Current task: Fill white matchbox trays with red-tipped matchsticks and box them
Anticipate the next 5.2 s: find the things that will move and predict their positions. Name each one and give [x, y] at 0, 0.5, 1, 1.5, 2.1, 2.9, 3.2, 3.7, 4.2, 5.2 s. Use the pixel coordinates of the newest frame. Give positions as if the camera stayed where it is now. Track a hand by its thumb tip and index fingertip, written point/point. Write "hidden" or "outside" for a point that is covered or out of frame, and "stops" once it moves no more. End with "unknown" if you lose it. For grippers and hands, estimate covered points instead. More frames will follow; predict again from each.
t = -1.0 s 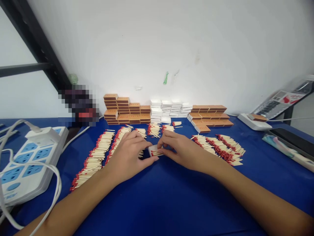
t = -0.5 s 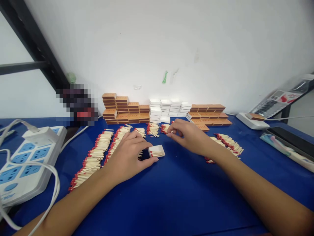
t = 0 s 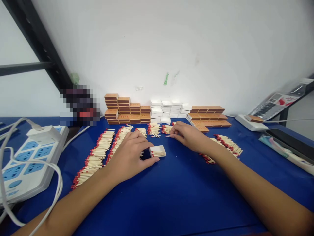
red-tipped matchstick: hidden [170, 138] [170, 138] [167, 140] [159, 146] hidden hidden hidden hidden hidden
red-tipped matchstick: hidden hidden hidden hidden hidden [177, 139] [176, 141] [159, 148] hidden hidden
right hand: [172, 134]/[173, 137] [175, 135]/[177, 138] [175, 136]/[177, 139] [169, 138]/[172, 141] [163, 143]/[165, 146] [178, 133]/[180, 137] [176, 140]/[178, 140] [164, 145]/[166, 149] [171, 133]/[169, 135] [172, 133]/[170, 134]

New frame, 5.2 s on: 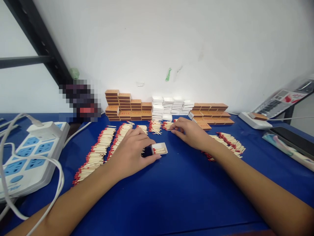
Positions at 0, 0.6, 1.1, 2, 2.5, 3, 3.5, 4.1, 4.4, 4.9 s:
right hand: [174, 130]/[171, 132] [173, 130]/[170, 131] [173, 131]/[173, 133] [157, 134]/[161, 136] [167, 134]/[169, 137] [159, 139]/[161, 140] [164, 139]/[165, 142] [162, 135]/[164, 137] [166, 136]/[168, 139] [167, 135]/[168, 138]

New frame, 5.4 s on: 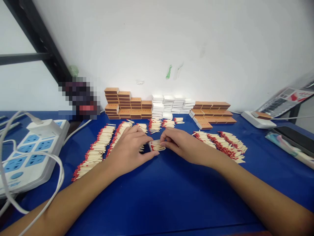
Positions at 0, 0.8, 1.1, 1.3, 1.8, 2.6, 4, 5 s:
white matchbox tray: [157, 146] [162, 150] [157, 144] [155, 141] [161, 151] [158, 147] [159, 149] [158, 146]
red-tipped matchstick: hidden hidden hidden hidden hidden hidden [153, 135] [156, 142]
right hand: [162, 142]/[164, 146] [159, 136]/[161, 138] [163, 133]/[165, 136] [163, 137]/[164, 140] [161, 134]/[156, 133] [164, 133]/[165, 136] [160, 134]/[157, 136] [161, 138]/[161, 142]

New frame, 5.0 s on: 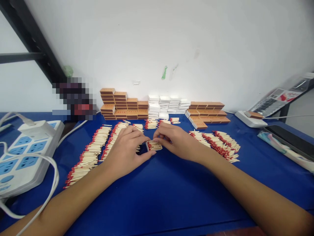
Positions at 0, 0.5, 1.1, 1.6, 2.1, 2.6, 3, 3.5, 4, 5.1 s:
red-tipped matchstick: hidden hidden hidden [155, 133] [154, 134] [153, 138] [151, 140] hidden hidden hidden
red-tipped matchstick: hidden hidden hidden hidden hidden hidden hidden [154, 134] [155, 137] [152, 143]
right hand: [157, 138]/[157, 142] [157, 132]/[153, 130] [157, 132]/[154, 131] [158, 133]/[159, 135] [158, 133]/[158, 135] [158, 135]/[159, 139] [156, 137]/[157, 140] [158, 133]/[159, 135] [159, 134]/[161, 138] [157, 143]/[157, 145]

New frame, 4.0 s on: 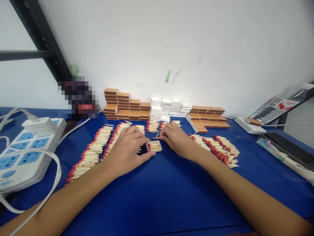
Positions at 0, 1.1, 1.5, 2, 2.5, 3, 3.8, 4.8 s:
red-tipped matchstick: [156, 138] [153, 144] hidden hidden hidden hidden hidden hidden
left hand: [154, 153]/[151, 144] [156, 154]/[153, 146] [157, 154]/[152, 147] [156, 156]/[152, 147] [156, 156]/[153, 148] [157, 158]/[153, 150] [154, 155]/[151, 148] [154, 157]/[150, 151]
right hand: [160, 135]/[162, 140] [158, 144]/[158, 146] [163, 150]/[157, 151] [157, 150]/[157, 152] [156, 148]/[155, 152] [157, 136]/[156, 138] [158, 134]/[159, 136] [159, 135]/[160, 137]

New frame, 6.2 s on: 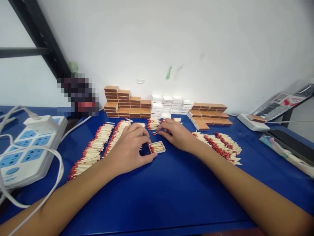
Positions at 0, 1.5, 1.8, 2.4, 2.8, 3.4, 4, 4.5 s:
red-tipped matchstick: [156, 133] [157, 144] hidden hidden hidden hidden hidden hidden
red-tipped matchstick: hidden hidden hidden [158, 135] [154, 144] hidden hidden hidden
right hand: [160, 132]/[158, 133] [159, 141]/[161, 143] [161, 133]/[154, 130] [161, 133]/[163, 135] [158, 144]/[160, 146] [160, 132]/[155, 131] [158, 133]/[160, 135] [160, 135]/[161, 136]

